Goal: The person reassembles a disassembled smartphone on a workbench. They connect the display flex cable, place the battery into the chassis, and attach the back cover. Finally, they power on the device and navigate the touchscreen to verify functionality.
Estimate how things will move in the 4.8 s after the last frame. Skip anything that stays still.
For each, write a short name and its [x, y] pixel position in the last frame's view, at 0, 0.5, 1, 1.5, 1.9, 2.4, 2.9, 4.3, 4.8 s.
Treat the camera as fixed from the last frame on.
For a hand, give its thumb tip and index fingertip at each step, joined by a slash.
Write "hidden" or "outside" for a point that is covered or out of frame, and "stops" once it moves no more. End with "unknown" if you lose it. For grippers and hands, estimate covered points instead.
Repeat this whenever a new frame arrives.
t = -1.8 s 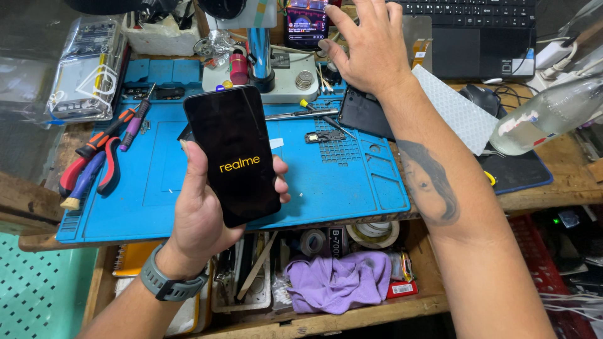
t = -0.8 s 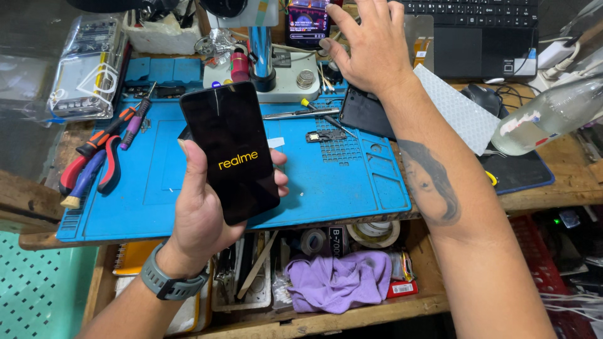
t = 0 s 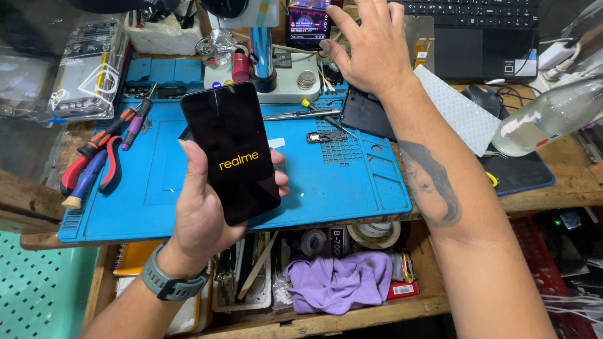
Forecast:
black realme smartphone: [232, 153] [232, 153] [237, 153] [241, 153] stops
left hand: [181, 144]/[262, 139] [182, 144]/[259, 137] [188, 144]/[265, 141] [194, 143]/[263, 139] [191, 142]/[272, 143] [195, 146]/[270, 145] [197, 146]/[273, 149] [195, 144]/[274, 148] [200, 143]/[266, 128]
right hand: [324, 44]/[333, 12] [326, 45]/[333, 11] [338, 54]/[332, 28] [275, 234]/[250, 184] [281, 165]/[284, 76] [272, 173]/[268, 91] [272, 167]/[270, 91] [282, 246]/[300, 209] [262, 157]/[252, 97]

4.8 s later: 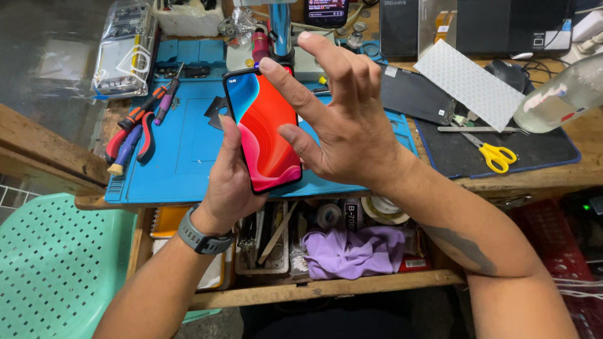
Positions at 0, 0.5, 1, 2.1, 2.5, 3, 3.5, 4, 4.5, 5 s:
left hand: [223, 119]/[284, 106] [221, 119]/[288, 116] [220, 118]/[289, 118] [219, 115]/[291, 116] [219, 114]/[290, 115] [217, 115]/[290, 116] [218, 114]/[290, 117] [225, 112]/[295, 117] [220, 114]/[291, 114] [221, 113]/[291, 112]
right hand: [280, 131]/[272, 72] [283, 198]/[269, 149] [282, 229]/[269, 189] [296, 239]/[280, 200] [296, 238]/[278, 202] [301, 142]/[301, 87] [289, 221]/[267, 184] [298, 149]/[290, 94] [313, 220]/[303, 174] [309, 208]/[303, 161]

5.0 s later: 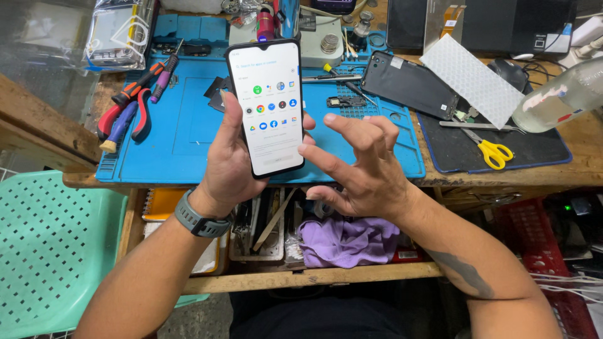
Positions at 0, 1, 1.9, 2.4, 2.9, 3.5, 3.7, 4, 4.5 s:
right hand: [307, 197]/[303, 149] [300, 210]/[290, 170] [299, 206]/[288, 161] [302, 209]/[302, 168] [299, 203]/[293, 154] [277, 202]/[268, 155] [285, 197]/[290, 163] [288, 184]/[296, 160] [291, 178]/[298, 147]

